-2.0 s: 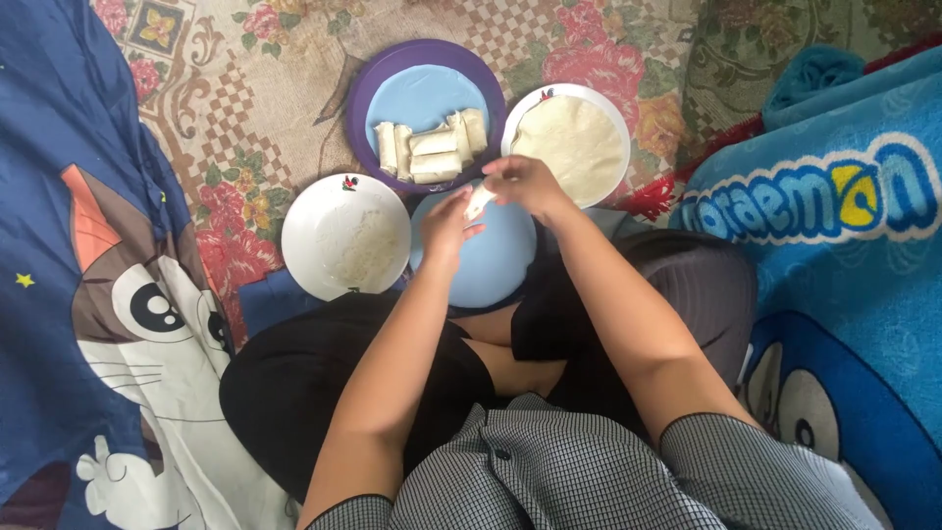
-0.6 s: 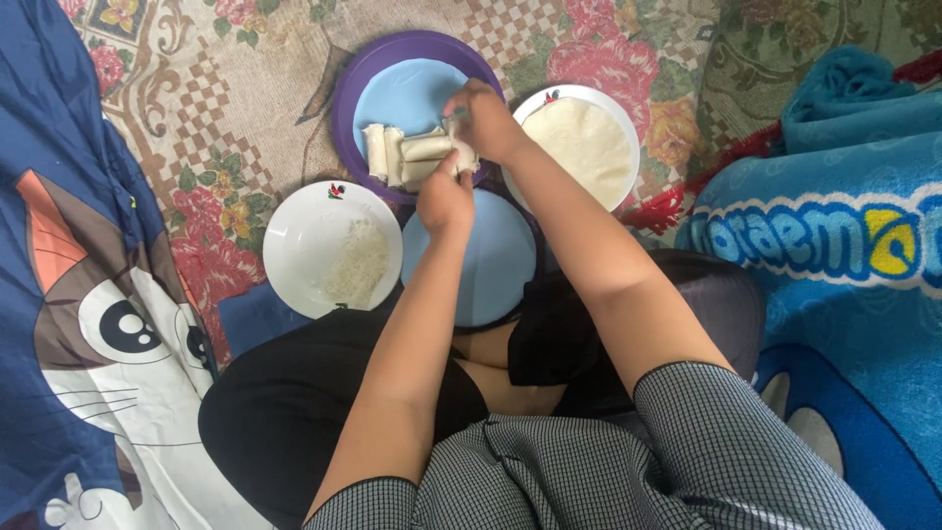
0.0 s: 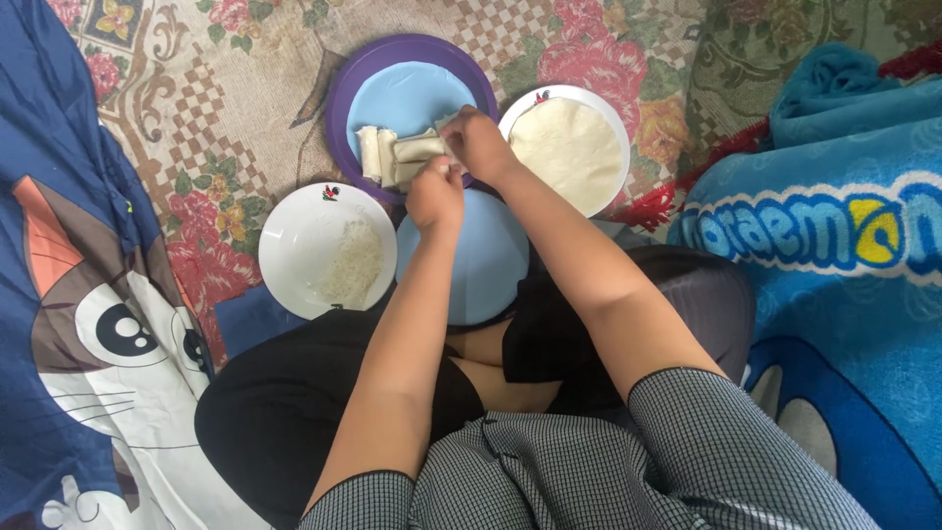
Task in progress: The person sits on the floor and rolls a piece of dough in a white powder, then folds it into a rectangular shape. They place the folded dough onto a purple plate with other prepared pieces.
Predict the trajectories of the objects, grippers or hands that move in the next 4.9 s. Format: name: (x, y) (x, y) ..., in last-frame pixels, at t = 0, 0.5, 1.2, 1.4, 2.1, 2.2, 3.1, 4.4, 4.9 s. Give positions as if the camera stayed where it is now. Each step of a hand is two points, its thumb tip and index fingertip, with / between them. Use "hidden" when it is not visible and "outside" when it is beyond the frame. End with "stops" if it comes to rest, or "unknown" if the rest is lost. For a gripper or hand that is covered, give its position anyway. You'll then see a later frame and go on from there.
thin round dough wrapper: (568, 153) (568, 153) (588, 159) (590, 161) (591, 159) (592, 160) (521, 203) (476, 277) (479, 278)
left hand: (455, 169)/(449, 165) (532, 194)/(537, 182) (559, 198)/(555, 199) (574, 211)/(567, 204) (560, 207)/(563, 209) (561, 208)/(563, 210) (507, 235)/(507, 233) (464, 313)/(444, 262) (464, 311)/(449, 264)
right hand: (448, 136)/(439, 136) (546, 182)/(544, 172) (595, 213)/(591, 209) (600, 214)/(594, 212) (601, 207)/(603, 203) (601, 211)/(603, 207) (548, 241)/(543, 241) (491, 322)/(498, 261) (516, 300)/(512, 243)

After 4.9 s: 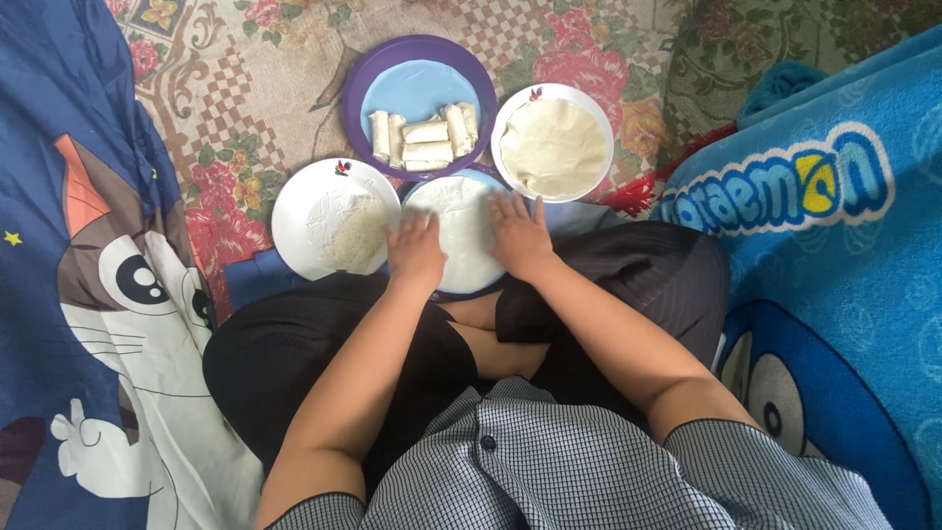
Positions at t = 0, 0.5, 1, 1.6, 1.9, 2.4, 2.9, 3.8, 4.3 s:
left hand: (445, 256)/(433, 215) (447, 256)/(440, 214) (374, 258)/(342, 218) (373, 238)/(355, 209) (338, 223)/(338, 224) (348, 238)/(342, 227) (353, 228)/(348, 220) (344, 227)/(337, 226) (357, 205)/(345, 213)
right hand: (493, 252)/(491, 201) (489, 253)/(491, 211) (398, 243)/(388, 217) (372, 228)/(367, 221) (359, 236)/(343, 234) (373, 232)/(360, 227) (375, 228)/(376, 220) (364, 225)/(355, 221) (359, 210)/(354, 201)

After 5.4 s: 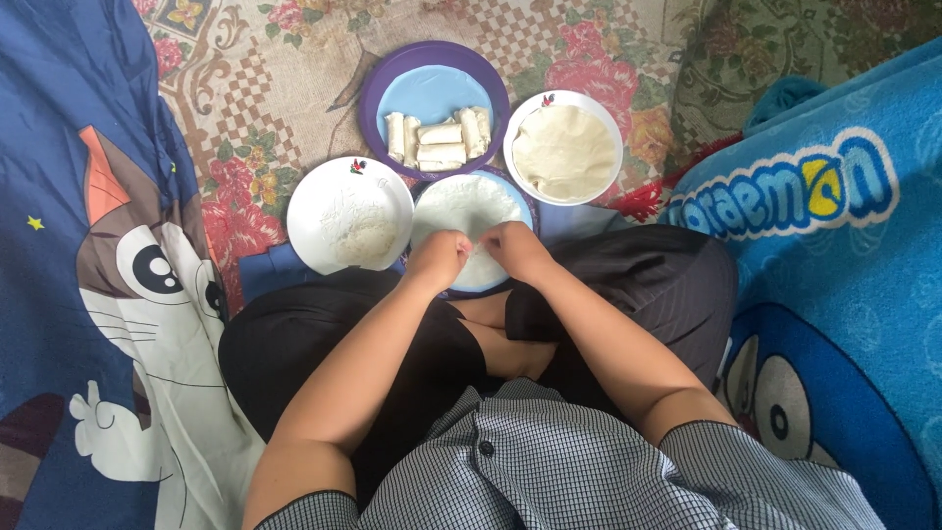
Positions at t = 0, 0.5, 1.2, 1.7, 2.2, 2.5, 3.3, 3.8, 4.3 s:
left hand: (465, 256)/(470, 252) (423, 241)/(425, 221) (481, 267)/(467, 238) (473, 275)/(464, 237) (428, 266)/(437, 224) (458, 261)/(452, 225) (456, 258)/(457, 255) (460, 262)/(458, 256) (464, 264)/(460, 252)
right hand: (486, 243)/(479, 242) (483, 256)/(475, 247) (487, 248)/(480, 244) (485, 253)/(482, 249) (479, 262)/(455, 244) (485, 257)/(480, 244) (490, 252)/(486, 252) (484, 256)/(482, 251) (485, 257)/(478, 239)

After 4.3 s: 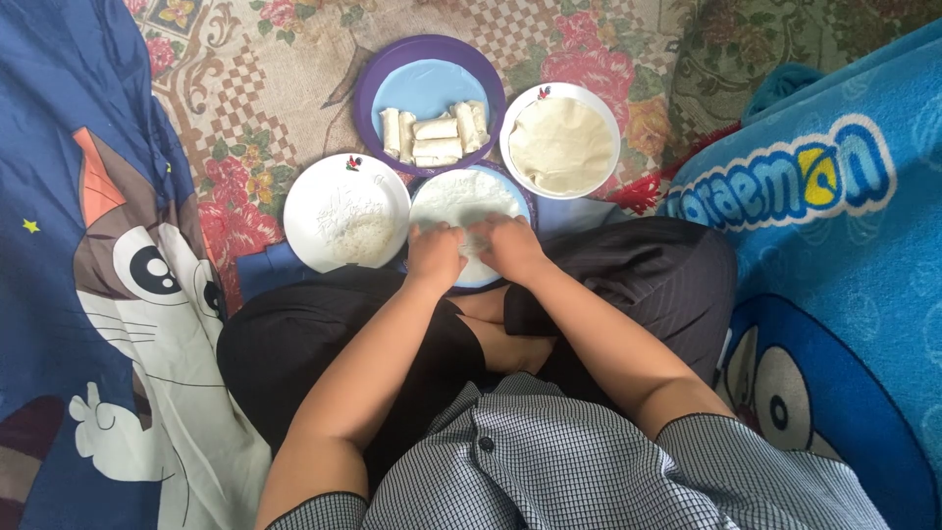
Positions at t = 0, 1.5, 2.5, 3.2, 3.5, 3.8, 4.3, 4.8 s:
left hand: (462, 259)/(458, 246) (354, 230)/(357, 231) (357, 230)/(349, 225) (426, 233)/(433, 229) (462, 241)/(468, 240) (474, 241)/(468, 242) (479, 224)/(473, 224) (472, 234)/(467, 233)
right hand: (482, 252)/(475, 234) (379, 235)/(382, 228) (377, 222)/(373, 219) (438, 219)/(434, 214) (479, 234)/(478, 234) (485, 237)/(484, 238) (476, 223)/(477, 222) (467, 224)/(470, 222)

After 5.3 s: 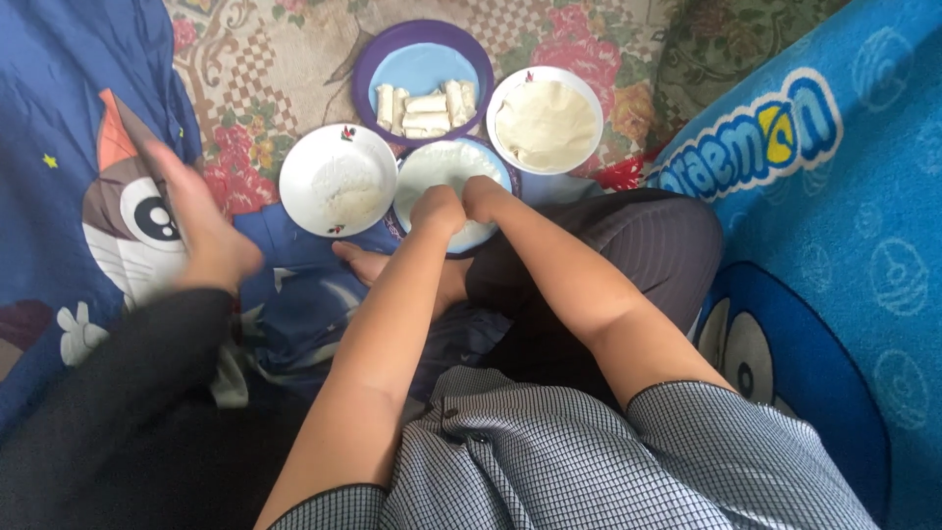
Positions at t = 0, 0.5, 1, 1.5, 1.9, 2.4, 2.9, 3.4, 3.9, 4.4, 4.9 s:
right hand: (462, 208)/(466, 207) (466, 212)/(471, 216) (471, 215)/(473, 220) (476, 216)/(470, 220) (470, 219)/(465, 220) (480, 208)/(466, 207) (474, 229)/(462, 213) (470, 226)/(473, 220) (471, 230)/(469, 222) (474, 222)/(473, 225) (477, 217)/(467, 220)

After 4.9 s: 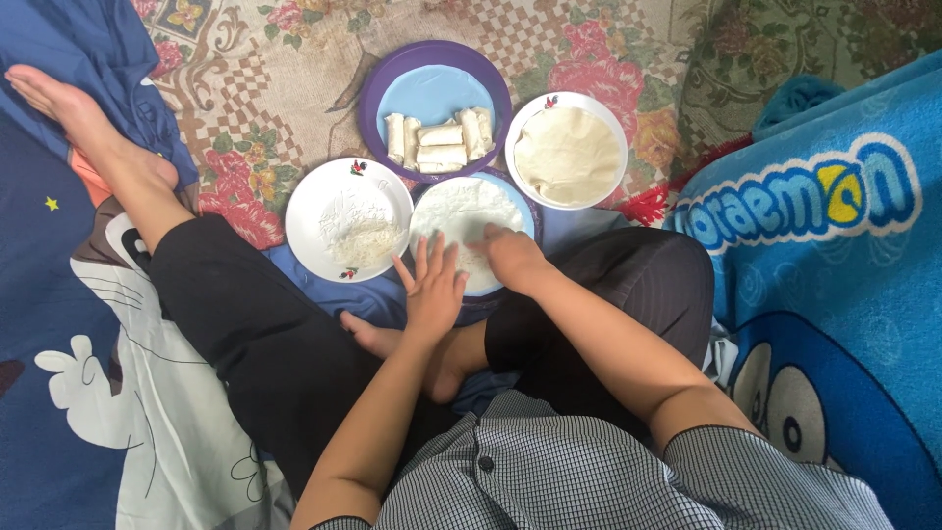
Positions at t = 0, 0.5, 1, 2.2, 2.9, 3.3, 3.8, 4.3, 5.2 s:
left hand: (466, 272)/(454, 246) (472, 276)/(453, 243) (475, 277)/(468, 254) (380, 259)/(377, 261) (377, 249)/(377, 246) (372, 243)/(371, 234) (383, 226)/(385, 212) (486, 256)/(491, 243) (482, 274)/(482, 253)
right hand: (494, 257)/(483, 259) (499, 255)/(497, 254) (492, 262)/(494, 256) (389, 246)/(389, 247) (390, 239)/(391, 240) (390, 230)/(384, 232) (402, 214)/(392, 207) (493, 241)/(489, 236) (499, 270)/(495, 258)

